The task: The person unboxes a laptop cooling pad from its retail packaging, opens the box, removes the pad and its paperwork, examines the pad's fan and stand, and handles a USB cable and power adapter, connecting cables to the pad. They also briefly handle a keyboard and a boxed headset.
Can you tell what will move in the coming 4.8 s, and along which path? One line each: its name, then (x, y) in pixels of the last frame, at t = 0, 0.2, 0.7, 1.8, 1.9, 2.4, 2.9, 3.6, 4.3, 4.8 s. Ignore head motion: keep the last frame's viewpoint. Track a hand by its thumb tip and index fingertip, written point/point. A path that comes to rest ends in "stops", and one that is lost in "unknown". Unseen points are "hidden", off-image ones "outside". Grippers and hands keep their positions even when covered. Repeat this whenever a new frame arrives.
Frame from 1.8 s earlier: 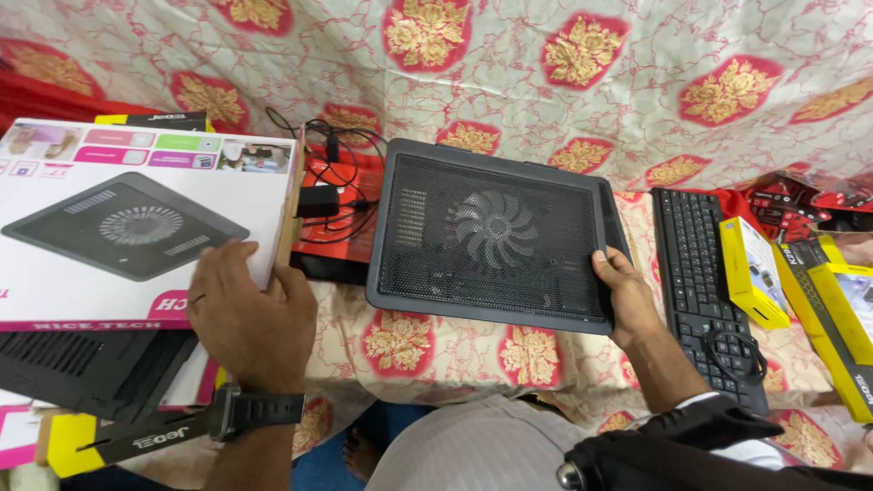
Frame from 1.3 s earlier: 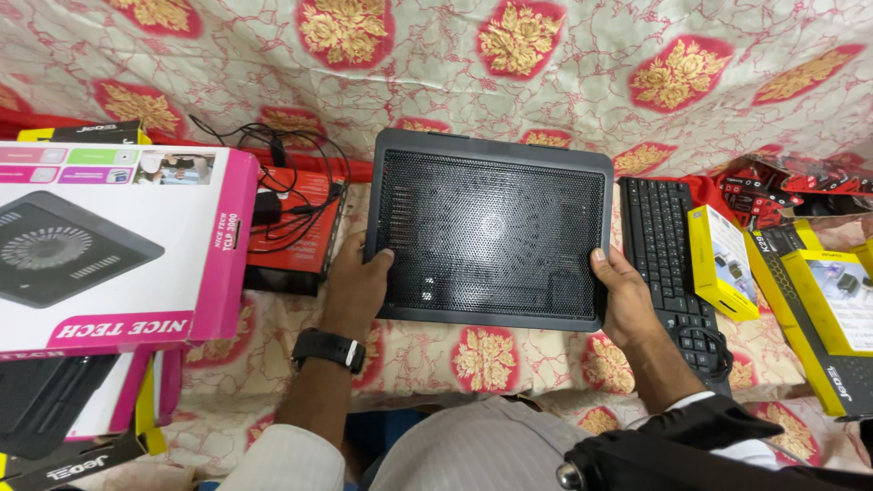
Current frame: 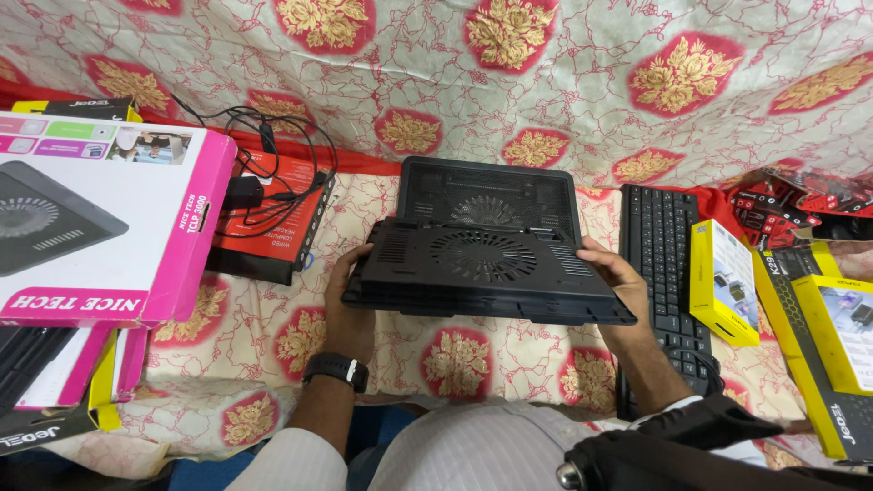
black laptop cooling pad: (486, 269) (488, 271) (508, 202) (489, 219) (489, 219) (478, 210) stops
black laptop cooling pad: (27, 360) (27, 360) (27, 360) (27, 360) (27, 360) (27, 360) (27, 360) (27, 360) (27, 360) (84, 253)
white and pink cooling pad box: (82, 218) (82, 218) (82, 218) (82, 218) (82, 218) (82, 218) (82, 218) (160, 183) (107, 191) outside
left hand: (374, 268)/(373, 248) (381, 268)/(380, 245) (403, 195)/(397, 191) (410, 203)/(389, 186) (409, 199)/(388, 182) (328, 241)/(319, 233) (109, 299)/(153, 296) (170, 296)/(202, 299) outside outside
right hand: (579, 275)/(582, 254) (580, 282)/(583, 257) (598, 224)/(600, 211) (567, 214)/(589, 218) (566, 219)/(594, 219) (436, 232)/(455, 216) (238, 241)/(241, 246) (180, 231)/(192, 232) (126, 174)/(127, 182) (127, 207)/(152, 230)

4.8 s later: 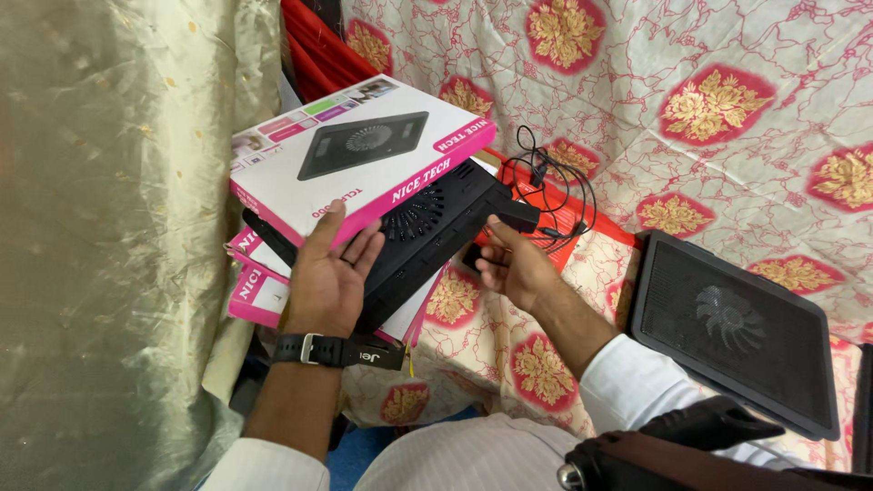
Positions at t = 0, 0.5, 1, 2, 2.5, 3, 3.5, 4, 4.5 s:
black laptop cooling pad: (409, 232) (402, 216) (403, 217) (458, 238) (540, 266) (650, 310) (850, 281) outside (787, 350)
white and pink cooling pad box: (362, 150) (340, 146) (272, 108) (324, 132) stops
left hand: (332, 206)/(341, 202) (277, 196)/(305, 195) (127, 121)/(195, 122) (267, 200)/(317, 217) (476, 232)/(454, 232) (607, 273)/(609, 281) (824, 260)/(810, 252) outside (799, 405)/(828, 398)
right hand: (496, 219)/(492, 241) (462, 215)/(463, 235) (479, 230)/(472, 238) (547, 228)/(521, 229) (639, 258)/(610, 255) (757, 321)/(719, 314) outside/(857, 372) outside outside/(869, 388)

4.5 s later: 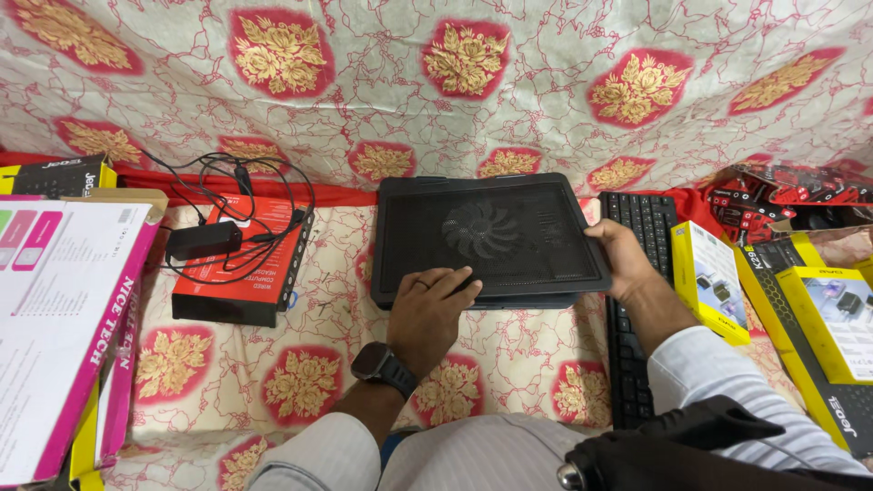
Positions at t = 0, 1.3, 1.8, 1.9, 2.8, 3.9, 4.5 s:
black laptop cooling pad: (488, 235) (461, 235) stops
white and pink cooling pad box: (55, 321) (55, 321) (55, 321) (55, 321) (88, 308) (157, 271) (217, 277)
left hand: (459, 302)/(477, 283) (296, 313)/(338, 311) (26, 353)/(61, 360) outside/(11, 357) outside outside outside/(2, 327)
right hand: (590, 227)/(561, 231) (415, 255)/(424, 234) (204, 335)/(207, 323) (177, 344)/(185, 331) (27, 353)/(75, 360) (120, 257)/(127, 267) (216, 295)/(223, 295)

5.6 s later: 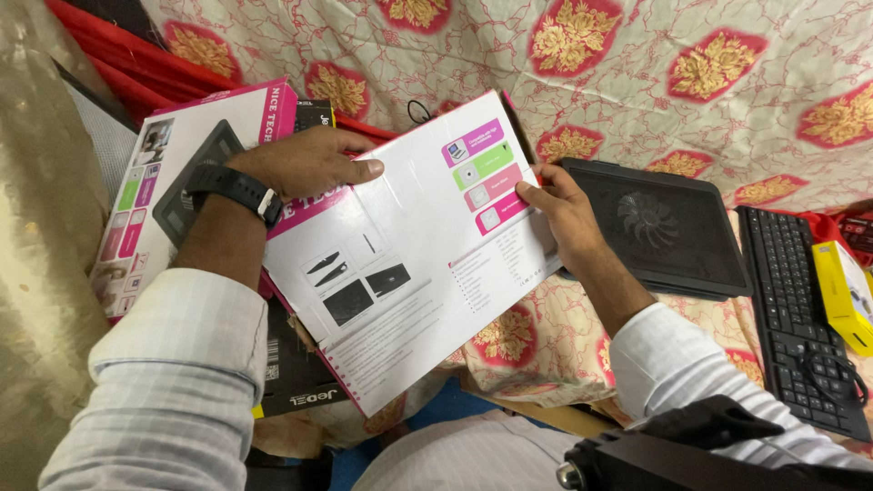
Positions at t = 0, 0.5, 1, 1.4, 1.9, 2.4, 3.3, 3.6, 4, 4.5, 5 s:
black laptop cooling pad: hidden hidden hidden (557, 241) (593, 272) (662, 268) (618, 247) (620, 236) (566, 240) (524, 236) (541, 245)
white and pink cooling pad box: (409, 252) (409, 264) (411, 277) (436, 277) (469, 288) (582, 290) (504, 275) (401, 235) (317, 195) (210, 143) (433, 108)
left hand: (382, 168)/(383, 162) (398, 176)/(396, 173) (406, 183)/(396, 180) (415, 172)/(405, 178) (474, 173)/(432, 193) (573, 178)/(527, 198) (511, 156)/(447, 169) (377, 100)/(315, 120) unknown
right hand: (521, 185)/(521, 173) (542, 215)/(532, 216) (533, 229)/(519, 235) (566, 215)/(544, 227) (654, 239)/(646, 244) (753, 238)/(735, 244) (719, 217)/(703, 225) (715, 231)/(699, 236) (658, 227)/(646, 235) (617, 220)/(605, 226) (653, 220)/(637, 225)

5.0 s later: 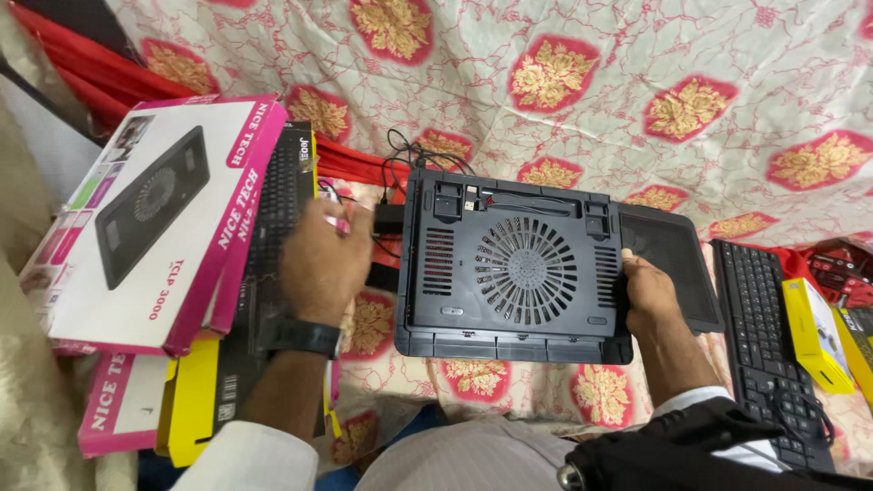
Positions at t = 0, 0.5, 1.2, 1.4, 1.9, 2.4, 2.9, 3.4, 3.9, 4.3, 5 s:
black laptop cooling pad: (518, 269) (651, 233) (648, 266) (633, 268) (648, 254) (653, 258) (649, 261) (636, 251) stops
red headset box: (385, 266) (385, 266) (385, 266) (385, 266) (385, 266) (385, 266) (385, 266) (385, 266) (385, 266) (415, 236) (457, 243)
left hand: (359, 211)/(333, 224) (528, 187)/(538, 226) (582, 238)/(571, 218) (577, 237)/(563, 217) (622, 309)/(558, 249) (602, 312)/(573, 268) (593, 314)/(572, 259) (575, 331)/(547, 286) (474, 331)/(481, 328) (394, 259)/(367, 255) (389, 219)/(390, 226)
right hand: (627, 251)/(611, 254) (798, 267)/(772, 253) (798, 268)/(768, 255) (757, 277)/(744, 264) (751, 309)/(747, 292) (747, 338)/(754, 276) (724, 352)/(763, 289) (733, 331)/(785, 279) (609, 292)/(614, 270) (478, 294)/(478, 283) (524, 233)/(510, 255)

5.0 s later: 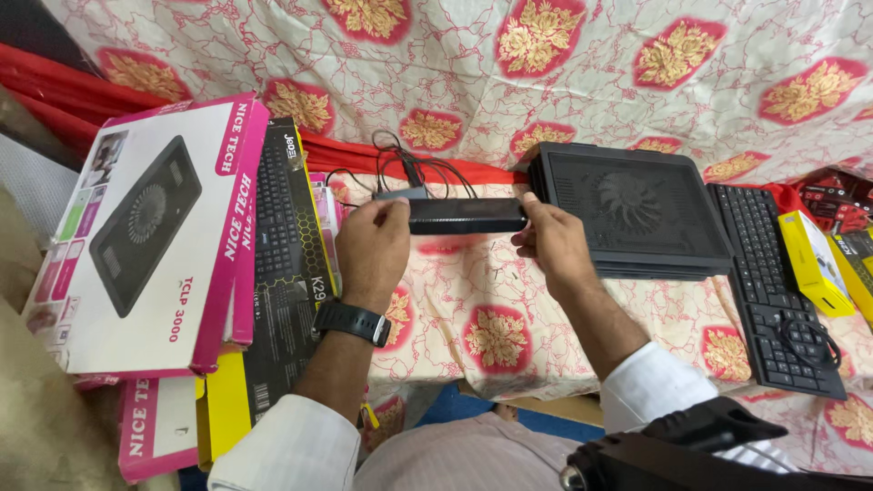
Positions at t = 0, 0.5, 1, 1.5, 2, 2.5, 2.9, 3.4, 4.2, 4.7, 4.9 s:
red headset box: (457, 218) (449, 246) (461, 260) (461, 258) (461, 255) (459, 248) (463, 256) (467, 252) (460, 257) (429, 254) (445, 231)
left hand: (399, 203)/(398, 210) (405, 209)/(389, 228) (415, 236)/(409, 234) (414, 248)/(411, 217) (419, 243)/(413, 216) (419, 239)/(416, 224) (425, 244)/(417, 225) (443, 272)/(413, 237) (417, 237)/(427, 228) (406, 266)/(412, 256) (428, 256)/(425, 250)
right hand: (531, 199)/(520, 223) (516, 217)/(511, 226) (502, 234)/(511, 240) (505, 238)/(510, 224) (512, 235)/(510, 210) (512, 234)/(507, 213) (518, 236)/(515, 224) (524, 234)/(518, 216) (553, 242)/(539, 237) (518, 246)/(502, 247) (531, 226)/(518, 223)

